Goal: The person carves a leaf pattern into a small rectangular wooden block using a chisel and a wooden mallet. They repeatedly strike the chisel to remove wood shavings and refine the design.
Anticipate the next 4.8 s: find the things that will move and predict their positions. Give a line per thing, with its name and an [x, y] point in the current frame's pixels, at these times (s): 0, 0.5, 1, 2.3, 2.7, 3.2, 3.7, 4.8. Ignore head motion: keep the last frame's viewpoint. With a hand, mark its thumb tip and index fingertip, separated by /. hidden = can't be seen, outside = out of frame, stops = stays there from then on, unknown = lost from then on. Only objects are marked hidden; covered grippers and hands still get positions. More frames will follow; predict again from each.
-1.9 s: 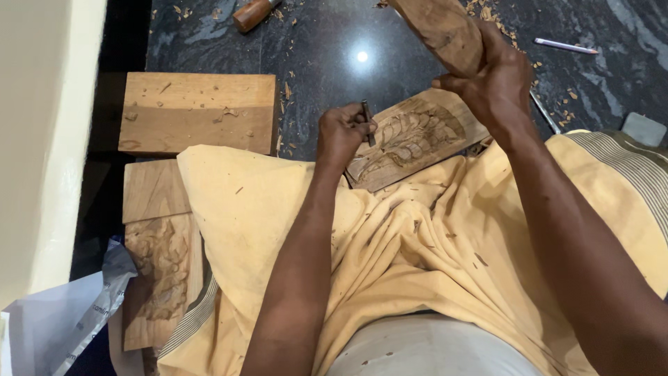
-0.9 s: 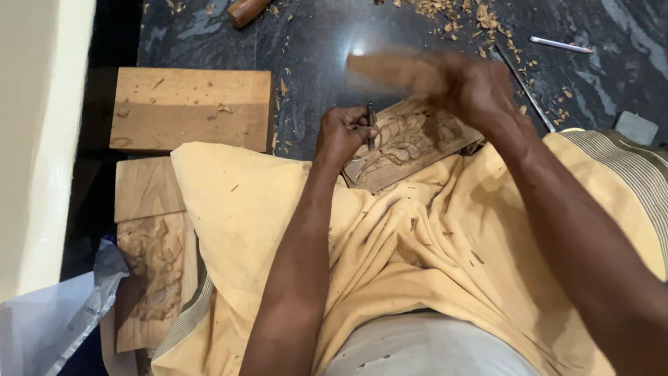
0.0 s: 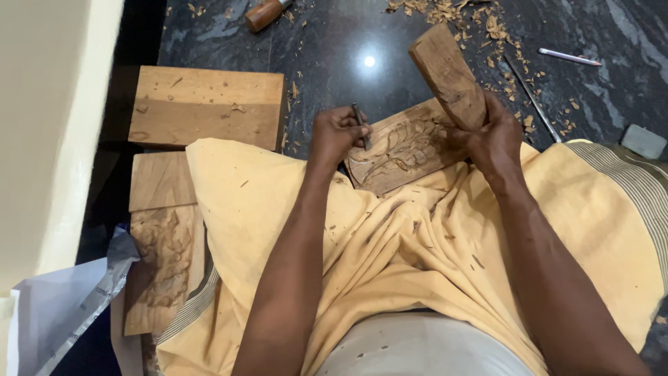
wooden block mallet: [448, 76] [430, 47] [394, 76] [413, 46] [394, 93] [444, 45] [389, 83] [402, 97]
small dark metal chisel: [361, 125] [367, 122] [371, 123] [371, 128] [374, 135] [365, 121] [369, 124] [371, 131]
left hand: [366, 126]/[366, 119] [372, 125]/[375, 118] [373, 127]/[376, 118] [373, 135]/[376, 128] [374, 139]/[377, 128] [370, 124]/[371, 117] [370, 127]/[372, 117] [374, 136]/[379, 128]
right hand: [449, 136]/[468, 92] [424, 106]/[452, 54] [428, 94]/[424, 56] [426, 96]/[440, 41] [425, 123]/[423, 80] [441, 106]/[470, 52] [426, 108]/[417, 67] [436, 135]/[438, 90]

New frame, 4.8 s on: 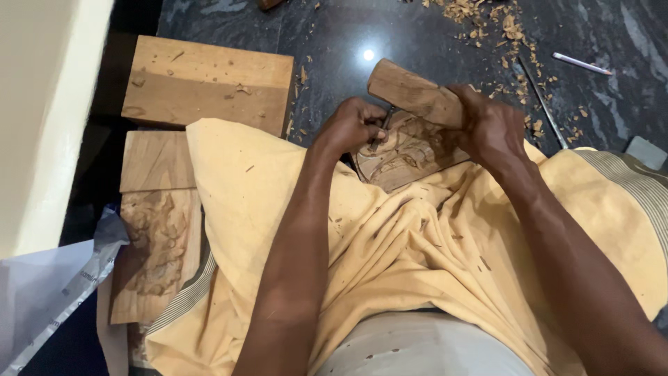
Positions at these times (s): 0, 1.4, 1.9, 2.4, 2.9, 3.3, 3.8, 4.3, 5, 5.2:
wooden block mallet: [417, 95] [466, 75] [462, 76] [464, 58] [438, 53] [436, 57] [464, 55] [467, 50] [434, 41] [417, 70]
small dark metal chisel: [383, 127] [361, 105] [371, 112] [375, 115] [371, 118] [372, 121] [369, 112] [363, 123] [361, 130] [356, 141]
small wooden block with leaf carving: [416, 144] [416, 144] [416, 144] [416, 144] [416, 144] [416, 144] [401, 121] [393, 118] stops
left hand: [385, 134]/[391, 125] [365, 108]/[369, 103] [372, 120]/[376, 118] [375, 121]/[382, 116] [371, 122]/[379, 118] [369, 126]/[381, 117] [370, 118]/[375, 114] [361, 124]/[372, 117] [357, 133]/[365, 126] [356, 150]/[362, 148]
right hand: [449, 137]/[454, 91] [460, 137]/[488, 91] [453, 135]/[482, 89] [445, 120]/[480, 75] [477, 73]/[470, 57] [466, 80]/[457, 72] [452, 117]/[483, 69] [450, 111]/[484, 60] [426, 100]/[451, 51] [435, 122]/[448, 74]

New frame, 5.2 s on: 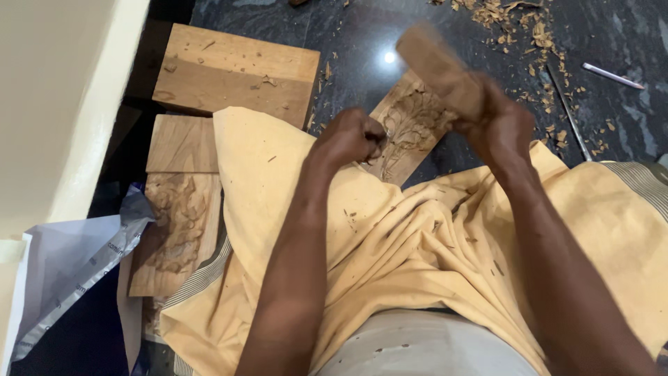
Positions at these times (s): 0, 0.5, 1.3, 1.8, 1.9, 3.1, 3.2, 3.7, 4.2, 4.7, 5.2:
wooden block mallet: [441, 72] [485, 51] [447, 28] [439, 29] [426, 31] [503, 58] [507, 55] [399, 89] [394, 102] [458, 35] [490, 91]
small dark metal chisel: [376, 140] [369, 130] [362, 129] [362, 129] [363, 129] [372, 133] [373, 134] [372, 128] [369, 133] [378, 101] [384, 58]
small wooden block with leaf carving: [412, 119] [412, 119] [412, 119] [412, 119] [412, 119] [412, 119] [412, 119] [412, 119] [412, 119] [420, 108] [417, 117]
left hand: [375, 150]/[381, 148] [371, 132]/[373, 127] [367, 129]/[364, 124] [368, 129]/[365, 124] [369, 129]/[365, 123] [378, 134]/[371, 133] [379, 134]/[374, 134] [374, 133]/[372, 134] [370, 132]/[368, 139] [379, 106]/[379, 106] [389, 62]/[390, 61]
right hand: [457, 125]/[472, 77] [461, 115]/[500, 59] [438, 70]/[459, 20] [428, 72]/[448, 16] [427, 80]/[442, 19] [478, 122]/[523, 89] [478, 116]/[524, 81] [447, 97]/[450, 77] [437, 123]/[440, 96] [446, 91]/[479, 53] [464, 133]/[503, 132]

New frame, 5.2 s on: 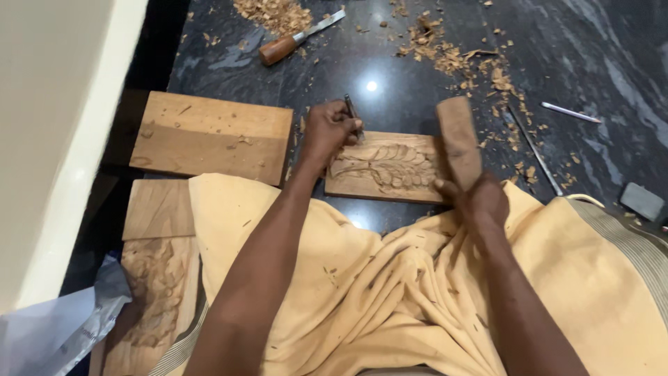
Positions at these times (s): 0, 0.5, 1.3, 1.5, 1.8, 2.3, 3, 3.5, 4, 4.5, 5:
wooden block mallet: [459, 144] [473, 124] [389, 105] [401, 88] [460, 73] [398, 96] [481, 143] [475, 145] [472, 148] [441, 155] [391, 181]
small dark metal chisel: [353, 117] [359, 128] [355, 136] [358, 137] [348, 122] [353, 138] [320, 142] [340, 160] [342, 162] [350, 168] [348, 173]
left hand: [358, 120]/[359, 120] [362, 140]/[360, 135] [356, 151]/[355, 141] [355, 150]/[354, 146] [354, 133]/[353, 125] [354, 149]/[355, 141] [332, 141]/[325, 143] [346, 165]/[342, 161] [350, 168]/[345, 164] [352, 174]/[353, 169] [350, 171]/[354, 167]
right hand: [438, 185]/[476, 182] [449, 174]/[486, 163] [422, 137]/[418, 97] [427, 130]/[439, 94] [442, 135]/[473, 100] [428, 138]/[436, 94] [460, 195]/[486, 175] [458, 203]/[483, 177] [450, 207]/[481, 186] [432, 209]/[476, 177] [414, 224]/[428, 179]

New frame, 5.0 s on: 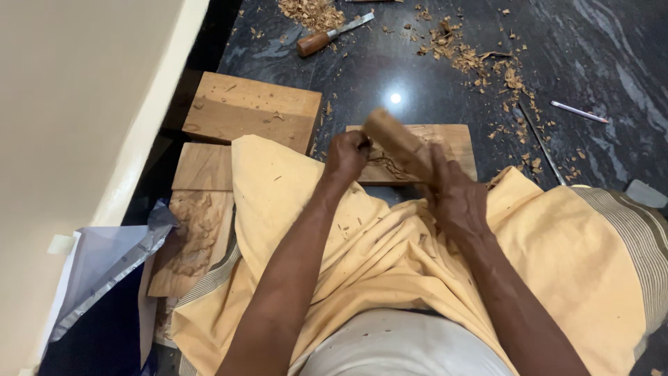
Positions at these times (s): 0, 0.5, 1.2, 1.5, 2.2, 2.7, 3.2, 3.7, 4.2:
wooden block mallet: [402, 145] [476, 117] [441, 119] [409, 132] [474, 114] [453, 118] [430, 111] [484, 110] [478, 105]
small dark metal chisel: [365, 144] [362, 133] [372, 135] [373, 136] [361, 126] [374, 133] [376, 132] [361, 120] [373, 125]
left hand: [368, 143]/[371, 139] [366, 136]/[366, 131] [374, 140]/[374, 134] [374, 143]/[376, 140] [367, 127]/[369, 127] [375, 138]/[374, 134] [371, 137]/[376, 134] [364, 124]/[364, 121] [376, 129]/[375, 126]
right hand: [420, 186]/[434, 143] [455, 166]/[493, 130] [435, 168]/[476, 124] [429, 173]/[440, 125] [460, 161]/[502, 118] [451, 169]/[489, 124] [436, 161]/[467, 112] [463, 157]/[508, 117] [455, 157]/[501, 114]

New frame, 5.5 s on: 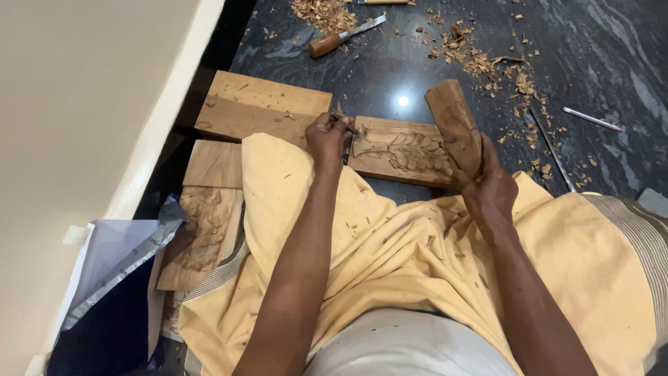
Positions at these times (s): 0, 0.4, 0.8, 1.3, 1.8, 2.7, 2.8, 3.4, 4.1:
wooden block mallet: [456, 127] [451, 127] [449, 129] [451, 129] [456, 105] [440, 86] [472, 82] [497, 65] [505, 66]
small dark metal chisel: [345, 123] [361, 119] [333, 105] [351, 117] [359, 115] [361, 115] [347, 119] [367, 119] [361, 122]
left hand: [347, 118]/[347, 115] [368, 122]/[364, 117] [338, 101]/[338, 100] [358, 114]/[356, 116] [367, 117]/[362, 115] [364, 119]/[363, 111] [354, 116]/[355, 114] [372, 122]/[367, 121] [367, 122]/[362, 122]
right hand: [451, 173]/[483, 133] [447, 173]/[478, 132] [447, 174]/[476, 134] [448, 174]/[478, 135] [446, 157]/[482, 126] [429, 140]/[455, 131] [445, 133]/[477, 124] [456, 118]/[499, 99] [471, 120]/[511, 98]

